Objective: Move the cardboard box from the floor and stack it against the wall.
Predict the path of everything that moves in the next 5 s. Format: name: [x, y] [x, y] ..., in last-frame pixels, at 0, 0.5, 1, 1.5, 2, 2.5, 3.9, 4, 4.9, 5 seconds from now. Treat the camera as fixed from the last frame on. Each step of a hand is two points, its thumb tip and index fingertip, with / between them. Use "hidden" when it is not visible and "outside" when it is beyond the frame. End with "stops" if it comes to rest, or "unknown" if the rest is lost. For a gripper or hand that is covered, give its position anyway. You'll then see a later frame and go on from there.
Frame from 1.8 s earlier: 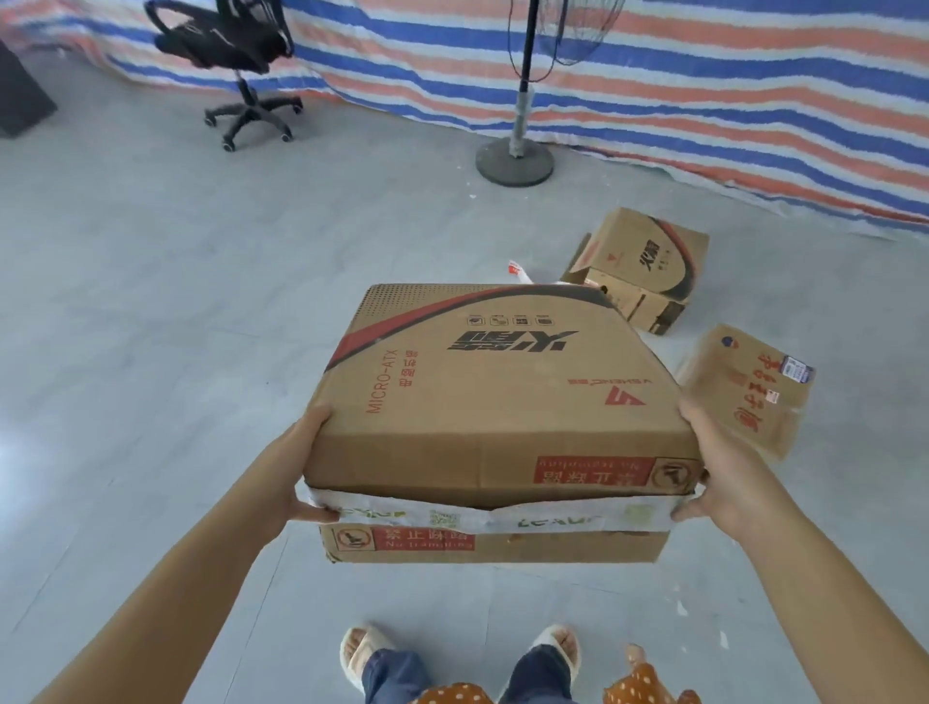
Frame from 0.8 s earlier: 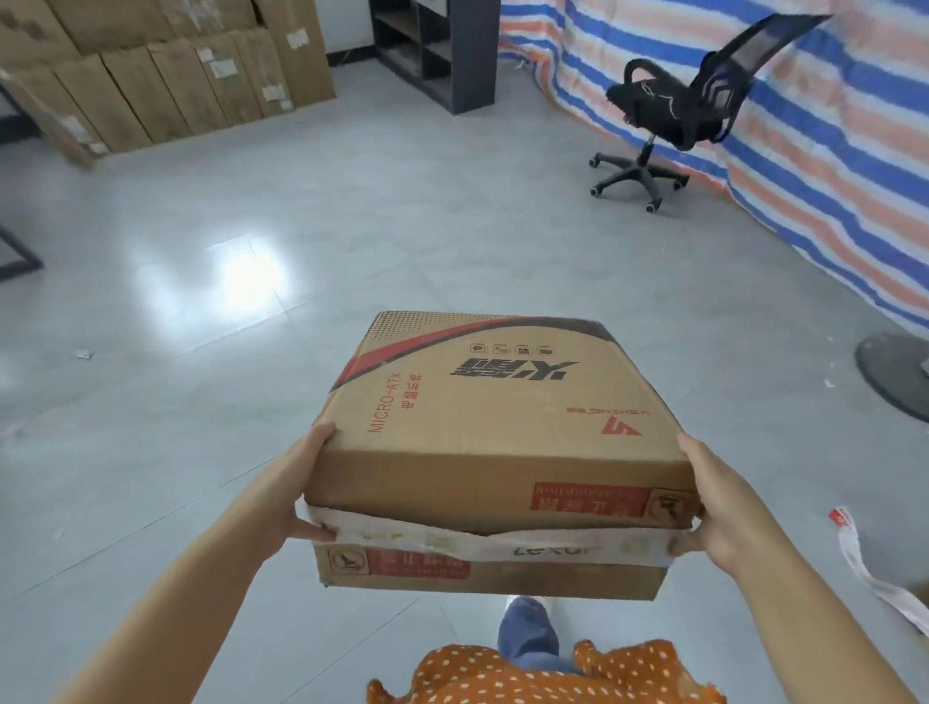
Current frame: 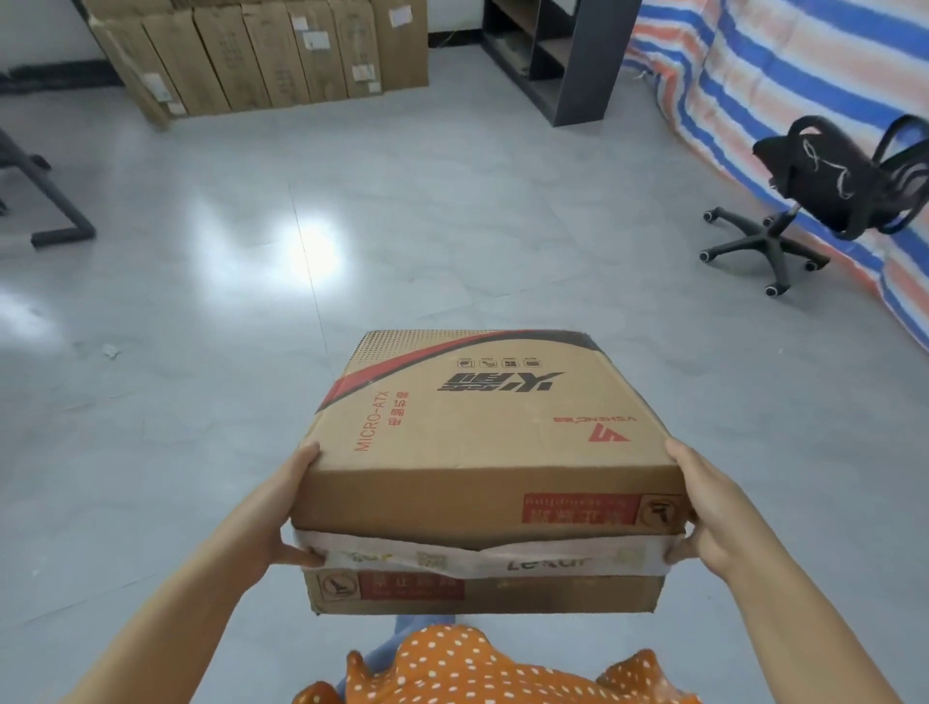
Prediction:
brown Micro-ATX box with white Lexar tape: [488, 464] [404, 280] [361, 139] [281, 70] [276, 23] outside outside outside outside outside
left hand: [315, 445]/[319, 455] [264, 264]/[270, 282] [251, 139]/[258, 151] [181, 56]/[187, 76] [194, 6]/[198, 22] outside outside outside outside outside
right hand: [670, 441]/[640, 443] [530, 246]/[514, 256] [455, 98]/[444, 110] [360, 43]/[352, 54] [344, 3]/[337, 13] outside outside outside outside outside

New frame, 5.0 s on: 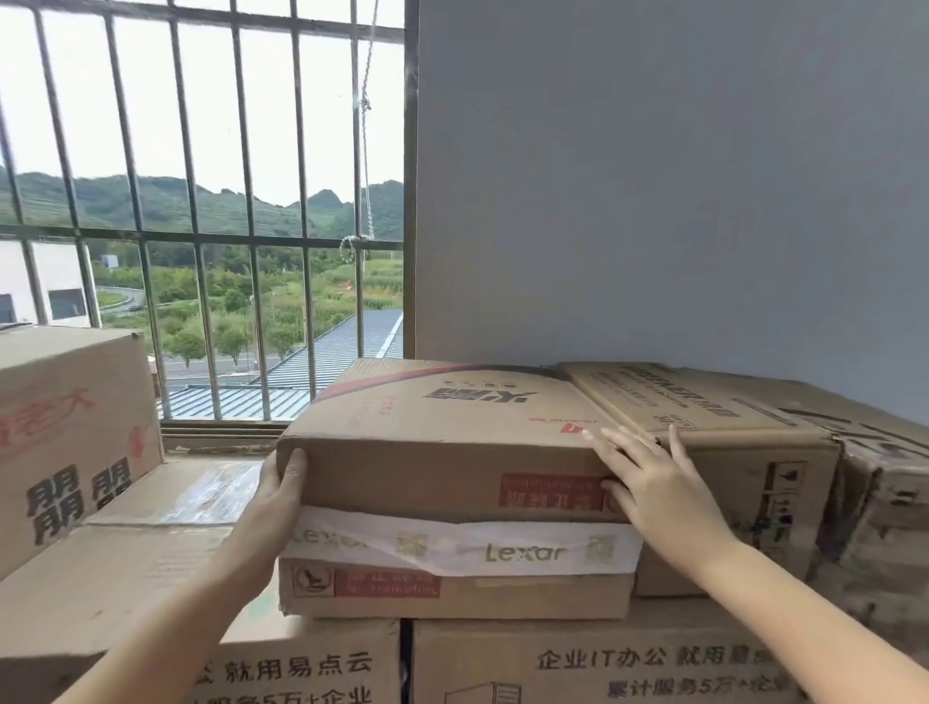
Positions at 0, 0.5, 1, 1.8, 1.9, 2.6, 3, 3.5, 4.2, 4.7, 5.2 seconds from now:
left hand: [296, 444]/[297, 434] [308, 460]/[308, 440] [416, 612]/[435, 566] outside unknown
right hand: [606, 488]/[588, 429] [596, 480]/[584, 422] outside/[671, 639] unknown

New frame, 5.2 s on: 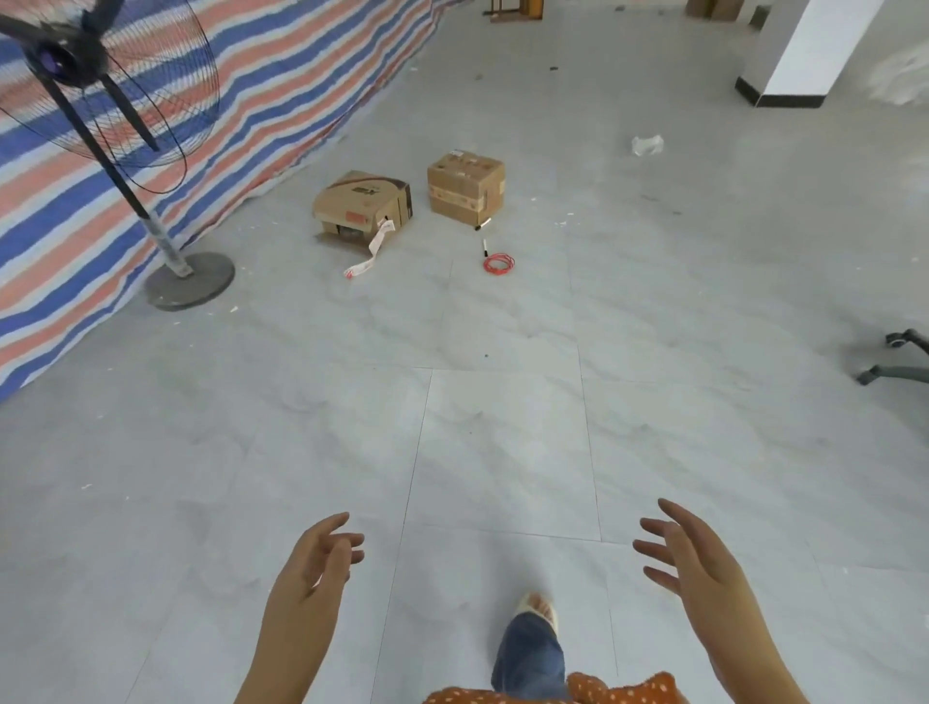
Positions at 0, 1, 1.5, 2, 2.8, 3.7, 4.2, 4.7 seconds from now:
brown liquor box with red calligraphy: [466, 187] [466, 187] [466, 187] [466, 187] [466, 187] [469, 188] [472, 153] [475, 90]
left hand: [340, 547]/[358, 521] [483, 129]/[492, 120] [517, 103]/[523, 99] [521, 86]/[523, 84] [505, 60]/[505, 59] [469, 182]/[469, 187] [466, 139]/[464, 136] [485, 66]/[477, 61]
right hand: [673, 524]/[655, 499] [633, 166]/[627, 159] [650, 107]/[643, 105] [623, 75]/[617, 73] [557, 45]/[552, 50] [492, 163]/[490, 168] [492, 124]/[488, 126] [496, 52]/[488, 53]

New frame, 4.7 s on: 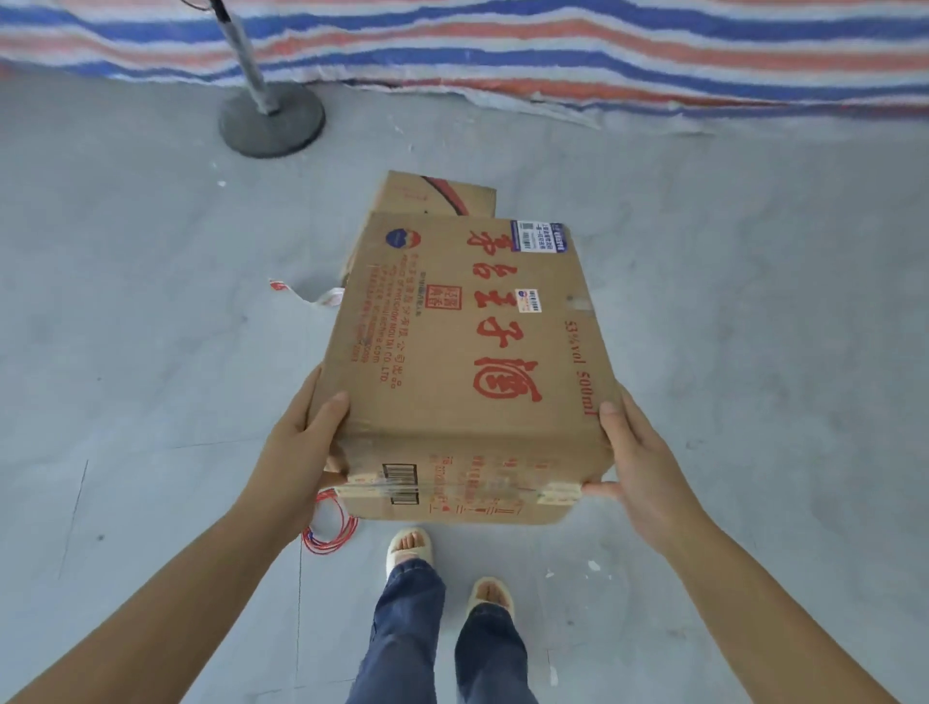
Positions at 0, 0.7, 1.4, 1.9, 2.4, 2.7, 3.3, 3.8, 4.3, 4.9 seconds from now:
brown liquor box with red calligraphy: [467, 366] [95, 701] outside hidden hidden hidden hidden hidden hidden hidden
left hand: [336, 391]/[345, 352] outside unknown
right hand: [604, 399]/[591, 367] [226, 623]/[165, 623] unknown

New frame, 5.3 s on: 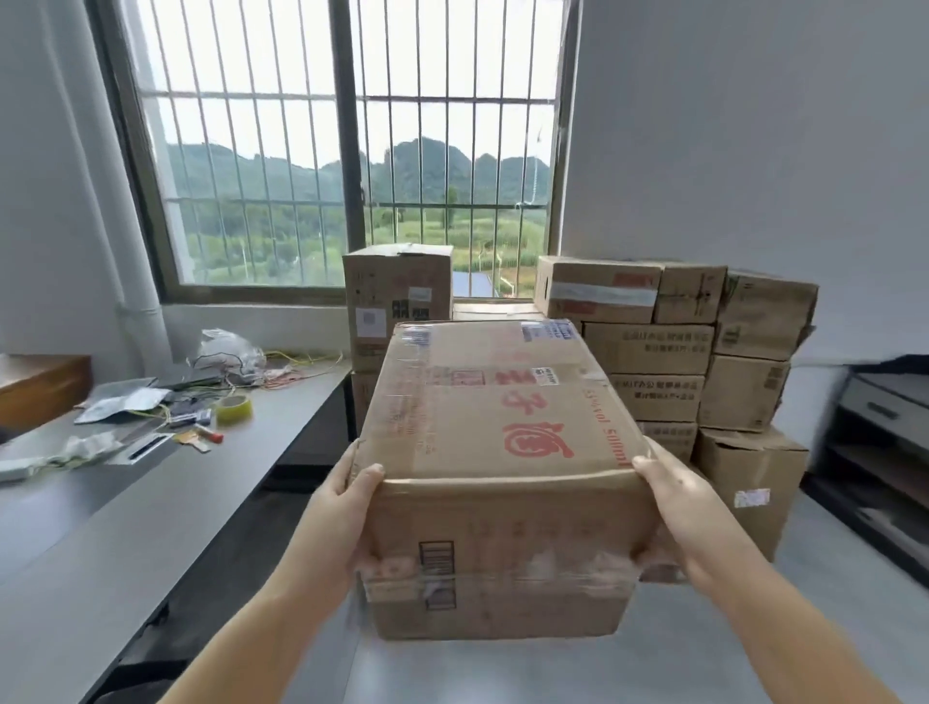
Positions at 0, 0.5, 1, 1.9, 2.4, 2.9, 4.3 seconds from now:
brown liquor box with red calligraphy: [502, 476] [534, 293] [522, 256] [511, 273] [509, 273] [507, 260] hidden
left hand: [374, 463]/[374, 433] [458, 283]/[452, 268] [472, 249]/[466, 239] [488, 272]/[477, 243] [485, 271]/[477, 245] [490, 272]/[491, 255] [551, 544]/[561, 552]
right hand: [639, 457]/[626, 430] [613, 280]/[618, 270] [575, 239]/[580, 230] [540, 264]/[541, 245] [536, 262]/[535, 246] [541, 270]/[545, 256] outside

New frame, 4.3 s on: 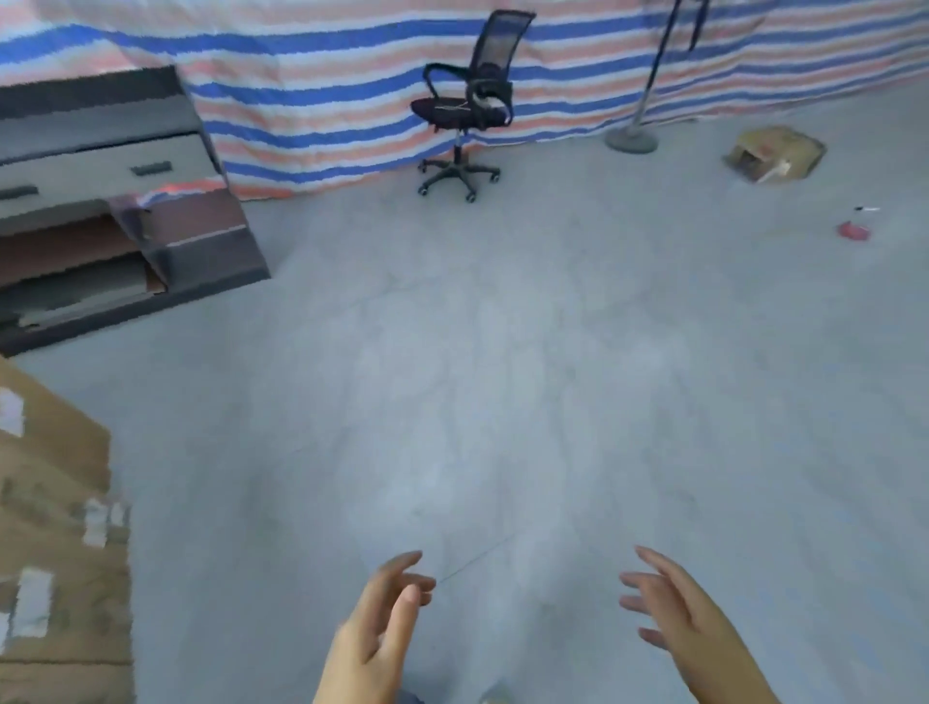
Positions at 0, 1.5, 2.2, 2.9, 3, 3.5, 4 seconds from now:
left hand: [409, 594]/[428, 568] [669, 184]/[684, 180] [714, 103]/[724, 102] [773, 74]/[781, 72] [784, 72]/[792, 71] [800, 55]/[806, 55] [818, 47]/[825, 46]
right hand: [642, 584]/[627, 555] [824, 232]/[823, 222] [832, 143]/[831, 136] [882, 100]/[880, 96] [887, 97]/[884, 94] [888, 83]/[887, 79] [894, 72]/[893, 72]

